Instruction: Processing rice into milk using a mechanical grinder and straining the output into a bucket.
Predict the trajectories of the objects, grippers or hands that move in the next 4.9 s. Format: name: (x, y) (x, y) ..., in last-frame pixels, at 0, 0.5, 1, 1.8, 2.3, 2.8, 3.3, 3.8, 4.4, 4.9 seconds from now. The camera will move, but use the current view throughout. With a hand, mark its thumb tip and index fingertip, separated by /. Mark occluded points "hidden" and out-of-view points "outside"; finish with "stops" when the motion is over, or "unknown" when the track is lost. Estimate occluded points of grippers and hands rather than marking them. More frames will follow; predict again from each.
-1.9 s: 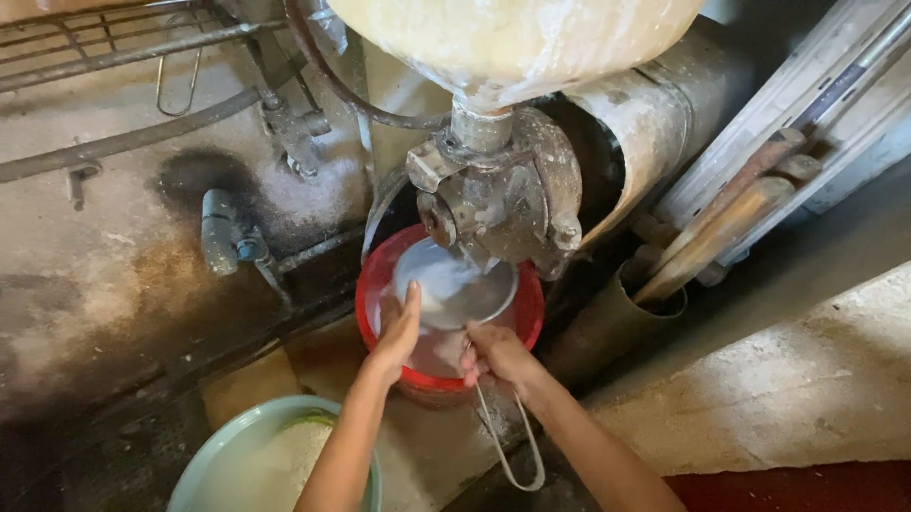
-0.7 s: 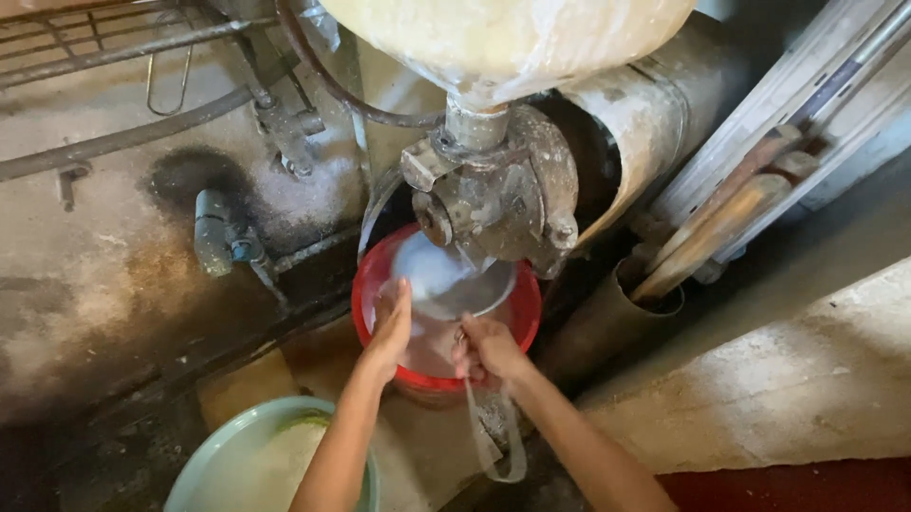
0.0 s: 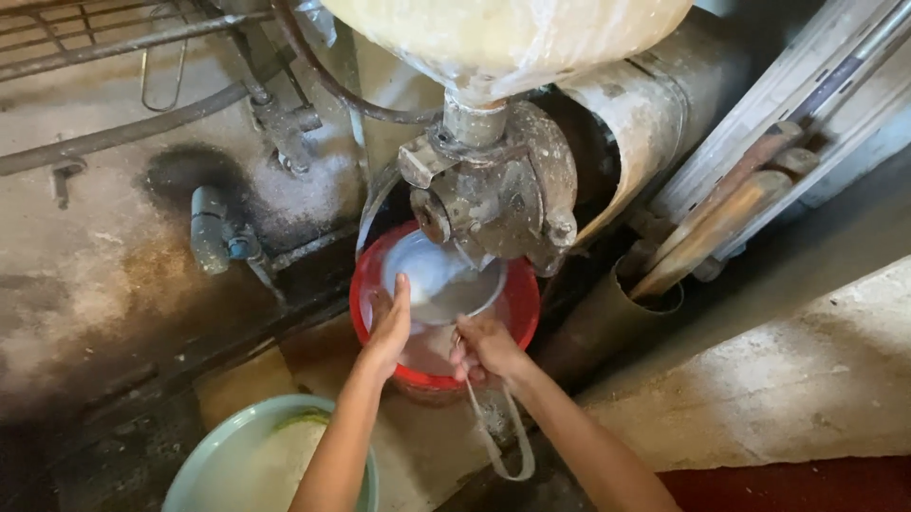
metal mesh strainer with wire handle: (447, 282) (453, 281) (468, 282) (435, 282) (458, 285) (465, 283) (469, 279) (467, 283) (449, 279) (458, 279)

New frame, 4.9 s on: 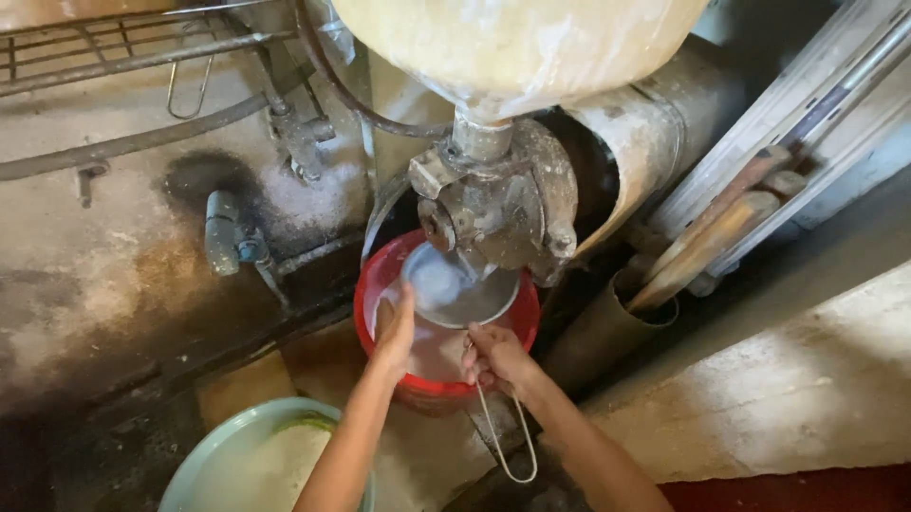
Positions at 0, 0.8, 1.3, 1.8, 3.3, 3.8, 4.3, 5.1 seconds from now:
metal mesh strainer with wire handle: (461, 290) (450, 293) (454, 278) (444, 279) (439, 273) (434, 274) (438, 273) (441, 275)
flat metal blade tool: hidden hidden hidden hidden (450, 284) (457, 277) (458, 275) (671, 300)
left hand: (412, 286)/(391, 301) (437, 394)/(420, 370) (456, 393)/(429, 360) (446, 411)/(419, 366) (446, 405)/(414, 364) (434, 407)/(414, 364) (443, 401)/(417, 366) (457, 402)/(418, 362)
right hand: (471, 327)/(465, 342) (526, 369)/(534, 380) unknown

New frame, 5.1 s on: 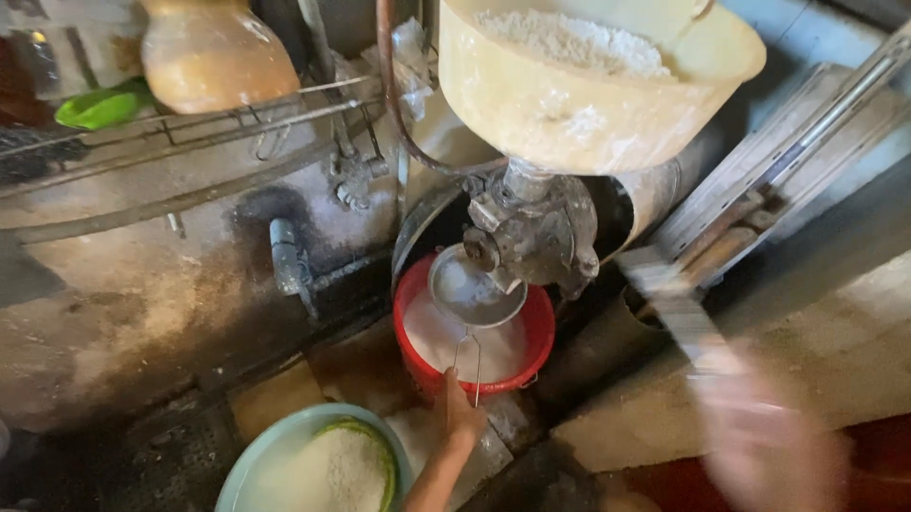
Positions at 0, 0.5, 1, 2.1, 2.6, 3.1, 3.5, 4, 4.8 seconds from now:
metal mesh strainer with wire handle: (475, 292) (481, 294) (484, 296) (504, 305) (513, 304) (502, 311) stops
left hand: (495, 402)/(457, 368) (484, 410)/(455, 366) (489, 407)/(465, 372) (449, 299)/(429, 297) (454, 291)/(435, 315) (461, 296)/(441, 277) (487, 261)/(475, 253) (470, 294)/(464, 277) (486, 275)/(469, 272)

